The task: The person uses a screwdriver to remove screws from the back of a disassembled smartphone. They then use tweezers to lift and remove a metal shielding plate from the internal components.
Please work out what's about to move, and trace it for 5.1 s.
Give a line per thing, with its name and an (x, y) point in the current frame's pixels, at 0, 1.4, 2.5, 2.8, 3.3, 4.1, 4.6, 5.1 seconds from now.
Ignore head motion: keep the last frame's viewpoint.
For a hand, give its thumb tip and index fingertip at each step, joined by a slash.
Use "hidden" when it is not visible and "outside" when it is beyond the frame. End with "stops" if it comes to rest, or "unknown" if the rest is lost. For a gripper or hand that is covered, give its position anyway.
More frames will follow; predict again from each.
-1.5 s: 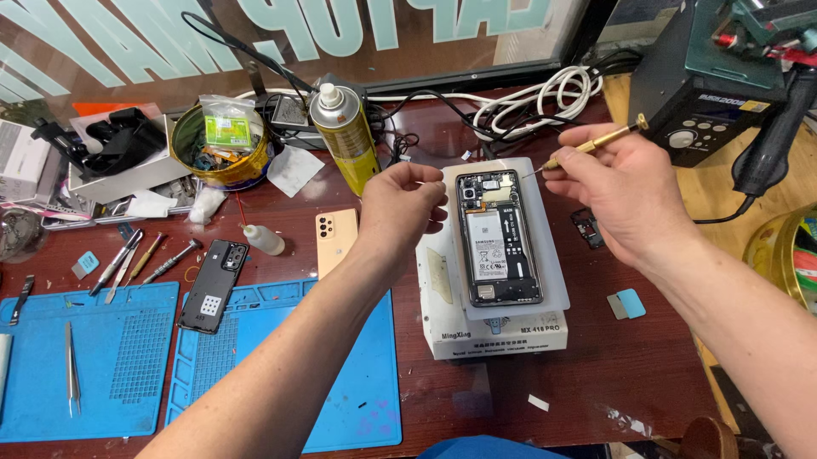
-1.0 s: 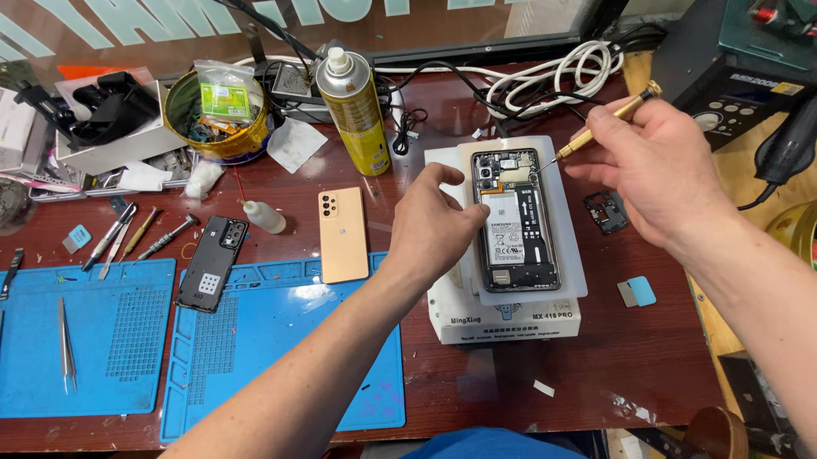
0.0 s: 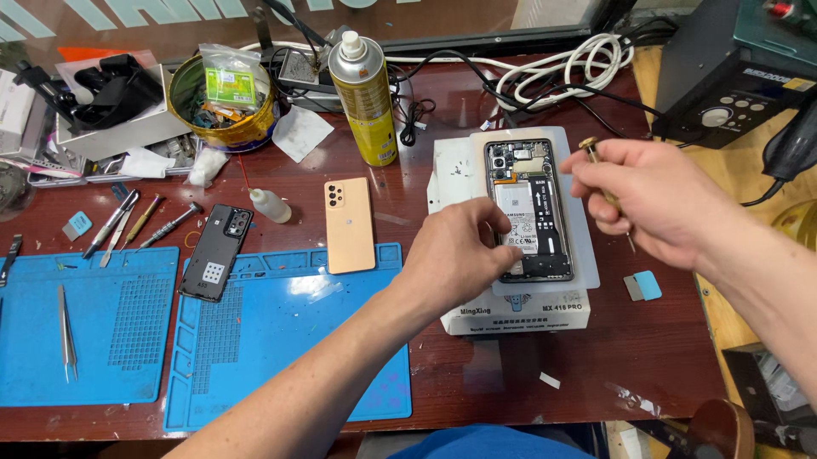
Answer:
gold precision screwdriver: (608, 191) (572, 234) (572, 243) (573, 248) (561, 258) (535, 251) (538, 242) (547, 242)
left hand: (514, 255)/(499, 234) (533, 292)/(508, 239) (517, 280)/(507, 241) (516, 284)/(507, 242) (517, 280)/(509, 248) (526, 282)/(510, 248) (529, 279)/(512, 253) (525, 278)/(515, 253)
right hand: (581, 169)/(567, 173) (572, 215)/(577, 188) (584, 224)/(581, 195) (578, 232)/(579, 204) (552, 237)/(563, 232) (534, 246)/(513, 228) (542, 229)/(499, 214) (545, 238)/(519, 217)

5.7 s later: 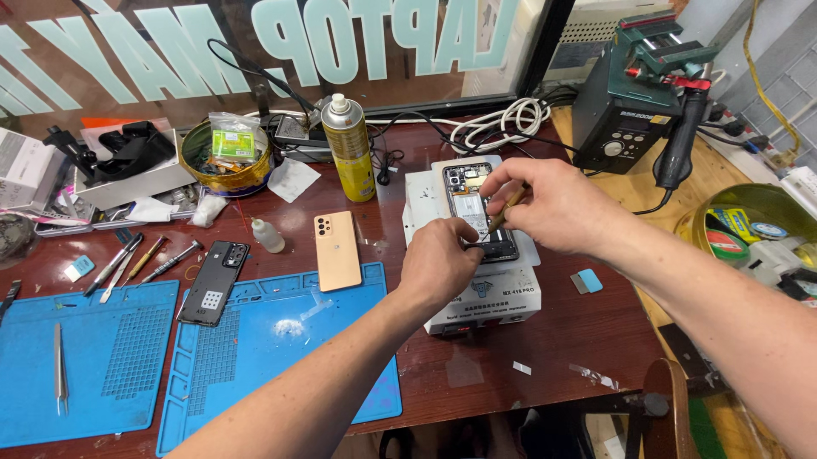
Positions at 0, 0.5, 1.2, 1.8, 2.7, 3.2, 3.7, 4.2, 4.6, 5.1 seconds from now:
gold precision screwdriver: (504, 212) (506, 214) (506, 216) (501, 219) (504, 214) (522, 221) (516, 224) (514, 222) (513, 220) (502, 223)
left hand: (479, 255)/(473, 242) (478, 254)/(476, 240) (477, 254)/(476, 240) (476, 255)/(475, 240) (474, 249)/(473, 244) (427, 238)/(427, 230) (417, 237)/(413, 222) (419, 205)/(412, 189) (410, 199)/(407, 188) (488, 261)/(482, 241)
right hand: (512, 216)/(486, 199) (510, 214)/(490, 198) (511, 214)/(492, 197) (502, 218)/(486, 203) (505, 211)/(494, 193) (521, 220)/(509, 203) (518, 219)/(501, 206) (485, 231)/(470, 208) (507, 215)/(487, 195) (505, 213)/(480, 206)

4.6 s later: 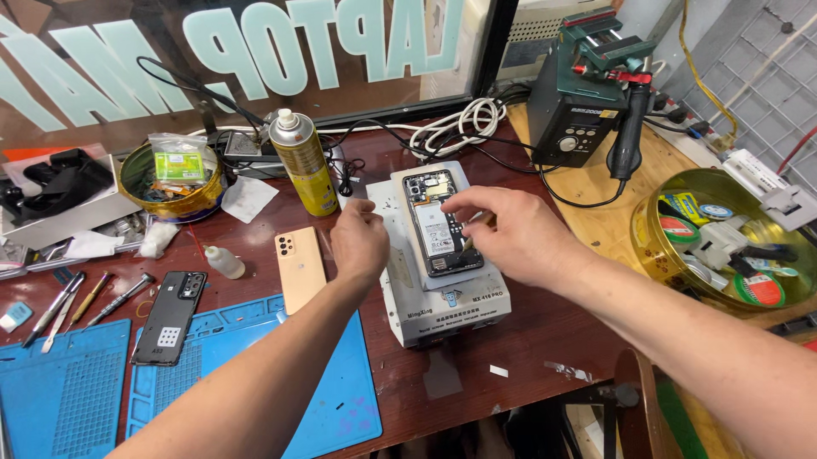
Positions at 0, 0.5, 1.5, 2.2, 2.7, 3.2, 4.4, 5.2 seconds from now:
gold precision screwdriver: (475, 233) (465, 236) (472, 230) (497, 227) (498, 227) (494, 230) (477, 227) (480, 234)
left hand: (375, 217)/(371, 206) (456, 275)/(449, 255) (459, 275)/(450, 257) (400, 224)/(394, 247) (383, 253)/(378, 254) (377, 236)/(374, 236) (378, 206)/(375, 210) (457, 262)/(466, 252)
right hand: (468, 229)/(448, 210) (467, 227)/(442, 221) (475, 222)/(451, 219) (497, 217)/(479, 211) (499, 221)/(481, 213) (495, 231)/(476, 220) (468, 227)/(445, 210) (481, 227)/(461, 223)

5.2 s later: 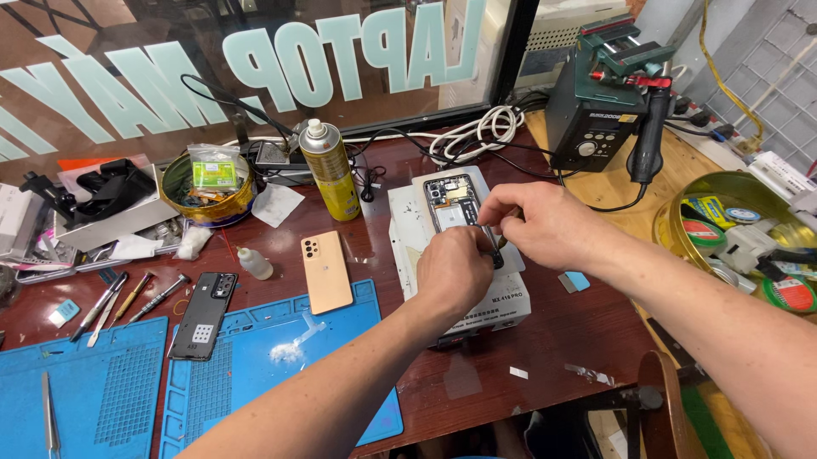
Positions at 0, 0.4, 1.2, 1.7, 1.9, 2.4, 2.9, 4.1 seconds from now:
gold precision screwdriver: (506, 233) (516, 223) (524, 235) (526, 238) (522, 240) (511, 244) (504, 243) (514, 226)
left hand: (482, 261)/(491, 252) (484, 261)/(490, 251) (436, 224)/(439, 222) (395, 232)/(397, 225) (397, 229)/(389, 216) (402, 217)/(400, 198) (409, 211)/(404, 196) (487, 268)/(487, 259)
right hand: (507, 226)/(487, 223) (526, 221)/(500, 212) (517, 228)/(517, 217) (512, 230)/(511, 223) (498, 230)/(510, 231) (509, 234)/(490, 226) (502, 224)/(476, 217) (518, 222)/(494, 208)

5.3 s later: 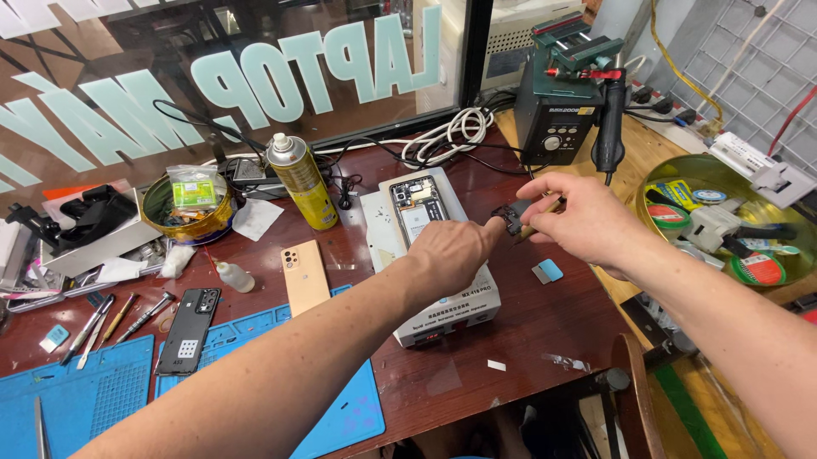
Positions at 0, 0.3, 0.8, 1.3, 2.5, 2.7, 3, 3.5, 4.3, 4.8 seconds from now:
gold precision screwdriver: (537, 222) (532, 226) (479, 237) (464, 241) (505, 256) (522, 308) (508, 309) (508, 301) (436, 240) (432, 239)
left hand: (464, 253)/(484, 234) (465, 259)/(477, 234) (378, 233)/(374, 213) (370, 242)/(367, 224) (383, 221)/(376, 209) (385, 221)/(382, 209) (381, 217)/(384, 209) (384, 217)/(380, 209) (425, 276)/(408, 245) (425, 276)/(400, 245)
right hand: (532, 216)/(519, 201) (530, 217)/(517, 200) (475, 238)/(465, 212) (461, 240)/(449, 220) (512, 236)/(506, 223) (521, 297)/(520, 292) (510, 306)/(497, 306) (508, 298)/(501, 306) (437, 227)/(431, 205) (431, 229)/(422, 208)

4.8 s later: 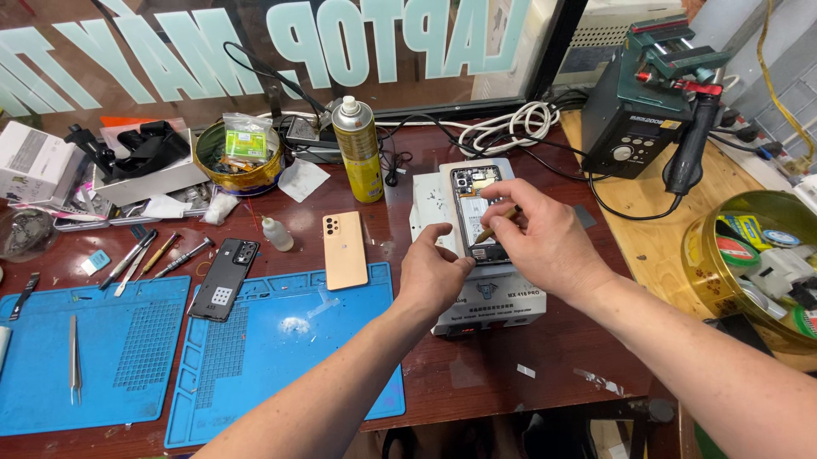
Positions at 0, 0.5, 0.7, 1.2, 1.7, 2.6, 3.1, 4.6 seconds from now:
gold precision screwdriver: (493, 228) (492, 222) (493, 223) (483, 229) (486, 228) (488, 228) (471, 237) hidden
left hand: (470, 264)/(447, 228) (467, 257)/(455, 247) (465, 253)/(456, 250) (468, 259)/(454, 246) (468, 259)/(455, 250) (464, 255)/(457, 251) (465, 256)/(457, 249) (465, 252)/(463, 246)
right hand: (494, 217)/(487, 194) (494, 209)/(486, 185) (495, 212)/(488, 188) (485, 219)/(473, 201) (490, 218)/(476, 200) (494, 215)/(481, 196) (464, 221)/(460, 210) (460, 228)/(445, 214)

